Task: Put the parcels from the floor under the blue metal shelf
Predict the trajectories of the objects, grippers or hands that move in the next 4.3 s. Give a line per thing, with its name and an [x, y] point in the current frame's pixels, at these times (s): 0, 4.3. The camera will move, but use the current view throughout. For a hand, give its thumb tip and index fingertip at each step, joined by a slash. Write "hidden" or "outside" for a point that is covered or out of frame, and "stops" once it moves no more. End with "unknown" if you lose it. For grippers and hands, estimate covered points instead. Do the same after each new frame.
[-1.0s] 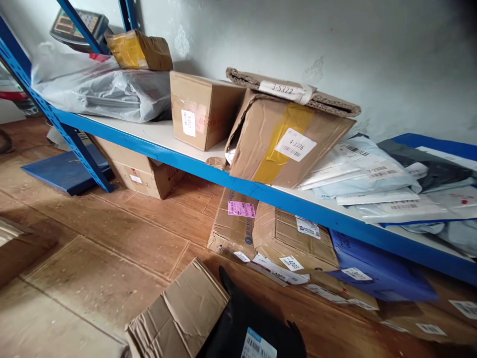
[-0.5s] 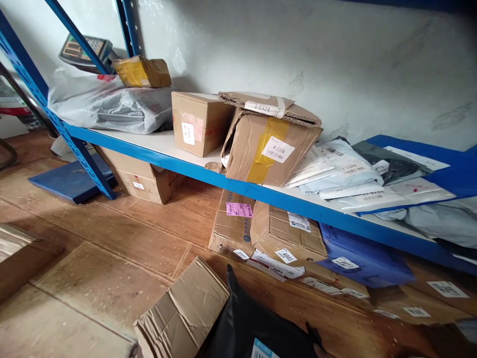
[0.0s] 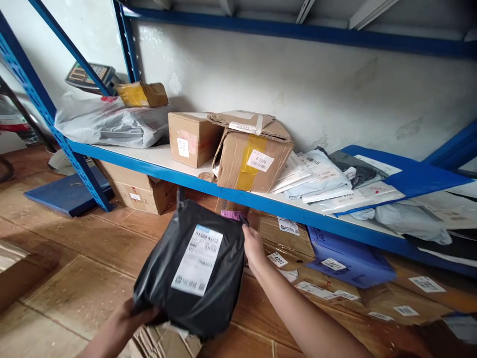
black plastic mailer parcel: [192, 266] [225, 212]
brown cardboard box with white labels: [165, 340] [181, 210]
left hand: [165, 296]/[166, 299] [170, 218]/[175, 224]
right hand: [247, 220]/[242, 232] [155, 236]/[157, 220]

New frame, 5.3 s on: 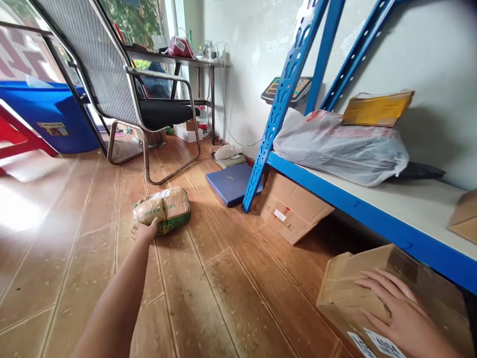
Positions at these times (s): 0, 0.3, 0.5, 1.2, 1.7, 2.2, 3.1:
brown cardboard box with white labels: [388, 303] [380, 294] [382, 293] [392, 306] [409, 320] [412, 322] [403, 316]
green and brown taped parcel: [162, 211] [164, 211] [165, 210] [226, 237] [282, 259] [346, 285] [378, 268]
right hand: [363, 301]/[354, 284] [368, 304]/[358, 286] [367, 305]/[356, 284] [361, 306]/[347, 285] [373, 308]/[350, 284] [370, 307]/[349, 282] [374, 315]/[352, 285]

